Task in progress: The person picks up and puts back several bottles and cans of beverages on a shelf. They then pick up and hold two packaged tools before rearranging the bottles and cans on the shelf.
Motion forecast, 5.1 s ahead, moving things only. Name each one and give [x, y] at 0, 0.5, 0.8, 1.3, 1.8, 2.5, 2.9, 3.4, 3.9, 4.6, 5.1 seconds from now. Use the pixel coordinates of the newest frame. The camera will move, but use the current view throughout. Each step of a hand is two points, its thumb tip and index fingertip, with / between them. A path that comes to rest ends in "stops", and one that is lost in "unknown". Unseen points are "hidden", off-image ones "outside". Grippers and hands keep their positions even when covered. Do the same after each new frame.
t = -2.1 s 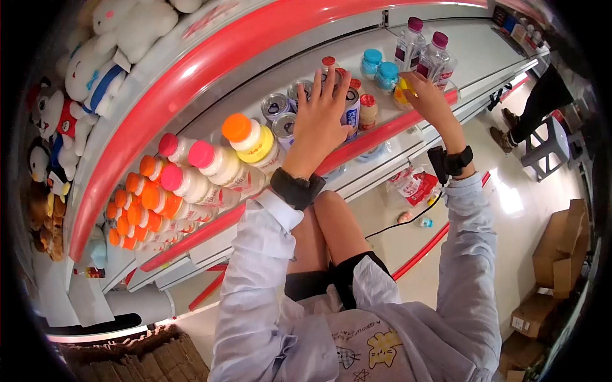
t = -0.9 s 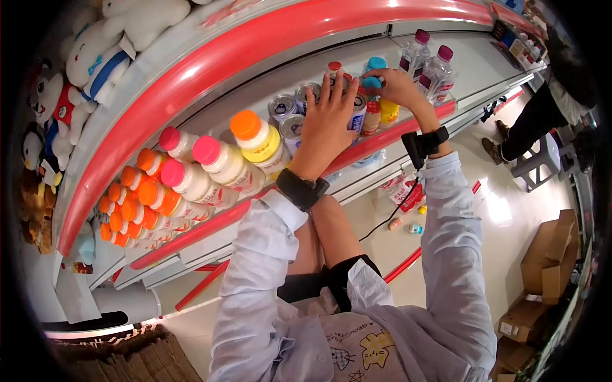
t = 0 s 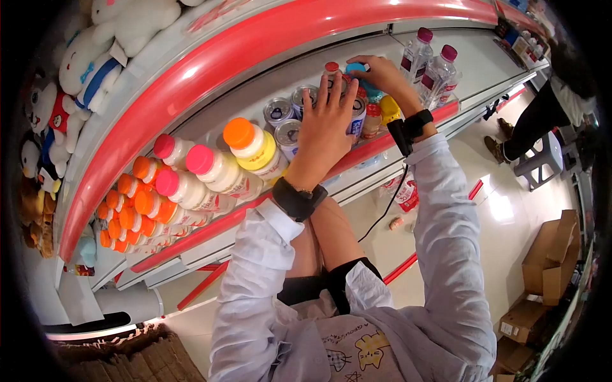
clear water bottle with purple cap: [437, 75] [437, 75] [437, 75] [433, 80] [416, 85] stops
clear water bottle with purple cap: [415, 55] [415, 55] [415, 55] [415, 55] [415, 55] [410, 55] [399, 59] stops
right hand: [353, 72]/[349, 60] [390, 75]/[374, 82] [415, 74]/[402, 70] [428, 72]/[449, 62] [427, 66]/[435, 59] [422, 57]/[417, 43] [413, 52]/[403, 43] [438, 48]/[413, 47] [418, 78]/[404, 75] [412, 92]/[406, 83] [481, 81]/[465, 69]

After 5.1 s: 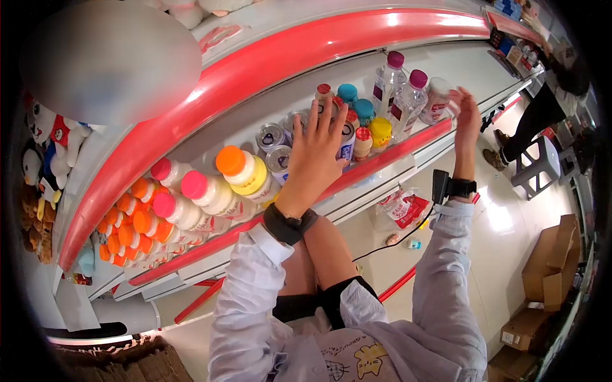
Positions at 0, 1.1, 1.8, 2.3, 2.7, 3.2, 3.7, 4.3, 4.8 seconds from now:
stack of blue and orange tool packages: hidden hidden hidden hidden hidden [238, 228] [275, 231] [294, 228] [292, 227]
right hand: [473, 98]/[457, 86] [428, 133]/[428, 121] [344, 208]/[340, 208] [327, 210]/[325, 208] [336, 210]/[331, 210] [329, 211]/[324, 212] [278, 230]/[277, 229] [295, 222]/[295, 219] [293, 222]/[293, 223]

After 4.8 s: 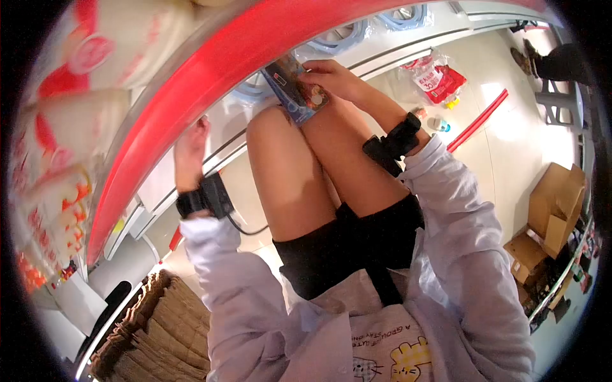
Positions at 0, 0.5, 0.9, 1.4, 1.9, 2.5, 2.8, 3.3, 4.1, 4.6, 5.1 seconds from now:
stack of blue and orange tool packages: [295, 89] [283, 102] [295, 91] [297, 99] [299, 102] [291, 96] [292, 94] [296, 91] [314, 112] [284, 124] [338, 151]
left hand: [192, 116]/[197, 111] [279, 130]/[273, 116] [281, 94]/[273, 89] [158, 122]/[161, 121] [157, 133]/[161, 129] [220, 164]/[225, 154] [296, 131]/[301, 121] [229, 111]/[248, 127] [169, 124]/[173, 119] [290, 172]/[280, 143] [375, 224]/[325, 158]
right hand: [298, 79]/[296, 81] [297, 80]/[288, 73] [295, 61]/[293, 66] [302, 69]/[297, 74] [303, 71]/[298, 77] [300, 85]/[293, 92] [310, 76]/[302, 84] [311, 71]/[309, 88] [319, 85]/[318, 95] [310, 116]/[308, 100] [382, 144]/[357, 138]

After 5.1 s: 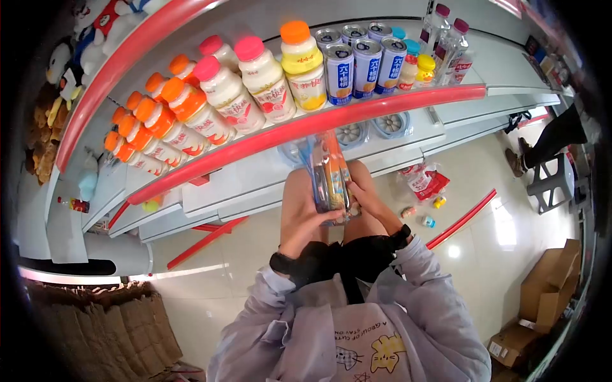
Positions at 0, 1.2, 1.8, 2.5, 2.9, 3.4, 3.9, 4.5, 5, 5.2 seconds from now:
stack of blue and orange tool packages: [328, 177] [306, 206] [298, 201] [279, 180] [282, 189] [338, 205] [354, 190] [358, 191] stops
tool in blue and orange blister pack: hidden hidden hidden [292, 217] [316, 201] [499, 103] [473, 76] hidden hidden hidden
left hand: [338, 210]/[322, 179] [293, 219]/[282, 206] [286, 208]/[283, 191] [271, 216]/[279, 201] [277, 212]/[278, 202] [325, 208]/[327, 192] [346, 189]/[342, 179] [350, 190]/[348, 184] stops
right hand: [347, 177]/[339, 180] [334, 224]/[323, 203] [320, 214]/[309, 195] [312, 208]/[309, 192] [340, 182]/[350, 190] [497, 122]/[491, 124] [477, 70]/[478, 66] [465, 81]/[471, 71] stops

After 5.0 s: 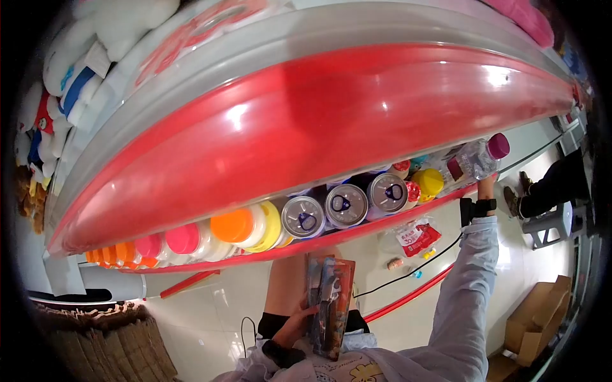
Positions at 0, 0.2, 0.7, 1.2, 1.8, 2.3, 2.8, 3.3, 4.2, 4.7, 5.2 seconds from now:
stack of blue and orange tool packages: [330, 305] [331, 305] [327, 316] [318, 326] [294, 319] [311, 321] [331, 314] [344, 308] [344, 303] stops
tool in blue and orange blister pack: hidden hidden hidden [329, 327] [317, 334] [354, 324] [507, 192] hidden hidden hidden hidden
left hand: [321, 307]/[321, 291] [321, 308]/[321, 290] [320, 322]/[319, 301] [317, 329]/[311, 306] [293, 329]/[303, 311] [297, 333]/[311, 306] [319, 326]/[325, 299] [330, 320]/[337, 297] [332, 314]/[340, 295] [335, 311]/[342, 291] [334, 308]/[340, 289]
right hand: [477, 158]/[483, 146] [478, 157]/[482, 144] [527, 189]/[526, 175] [335, 343]/[345, 323] [333, 334]/[329, 326] [368, 319]/[360, 309] [523, 192]/[517, 186] [480, 166]/[491, 148] [482, 146]/[490, 134] unknown

